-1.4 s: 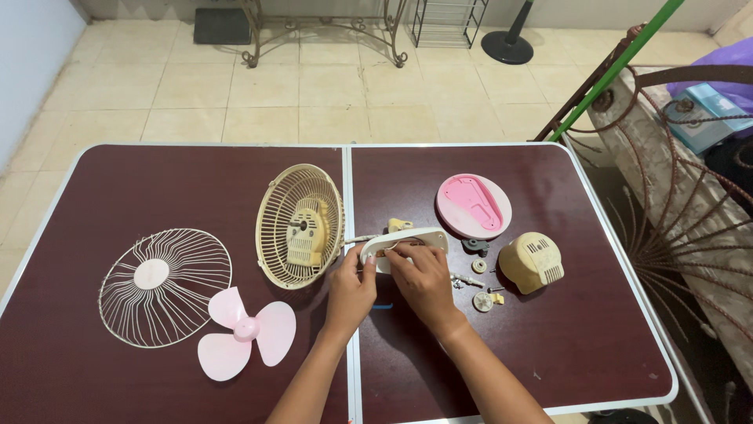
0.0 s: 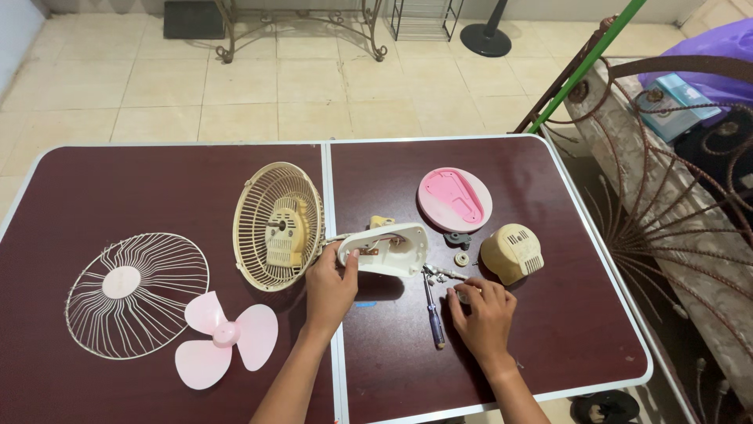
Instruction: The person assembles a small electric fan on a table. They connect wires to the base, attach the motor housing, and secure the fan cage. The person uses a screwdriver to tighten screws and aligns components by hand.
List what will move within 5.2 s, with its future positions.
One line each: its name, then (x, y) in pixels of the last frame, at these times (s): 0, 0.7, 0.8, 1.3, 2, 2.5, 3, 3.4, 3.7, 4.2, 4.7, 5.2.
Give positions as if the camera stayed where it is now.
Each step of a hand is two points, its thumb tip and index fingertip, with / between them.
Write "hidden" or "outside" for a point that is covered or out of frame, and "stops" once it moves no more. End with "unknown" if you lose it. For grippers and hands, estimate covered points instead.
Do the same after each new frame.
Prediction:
small metal screw: hidden hidden hidden hidden hidden hidden hidden (430, 268) (424, 258) (375, 251) stops
right hand: (451, 294)/(458, 288) (432, 305)/(440, 298) (440, 296)/(447, 290) (443, 285)/(447, 276) (454, 287)/(457, 284) (445, 285)/(450, 278) (430, 277)/(434, 266) (431, 273)/(434, 268) (424, 263)/(431, 255) (376, 266)/(377, 253) (378, 260)/(379, 249) (381, 260)/(384, 250)

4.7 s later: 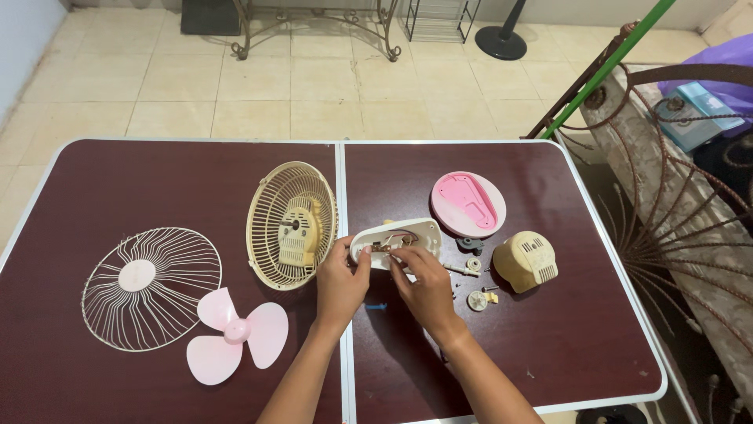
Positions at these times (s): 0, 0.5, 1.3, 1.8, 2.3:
small metal screw: (391, 252) (392, 253) (371, 247) (372, 246) hidden
right hand: (392, 262)/(394, 251) (396, 262)/(399, 252) (379, 256)/(377, 243) stops

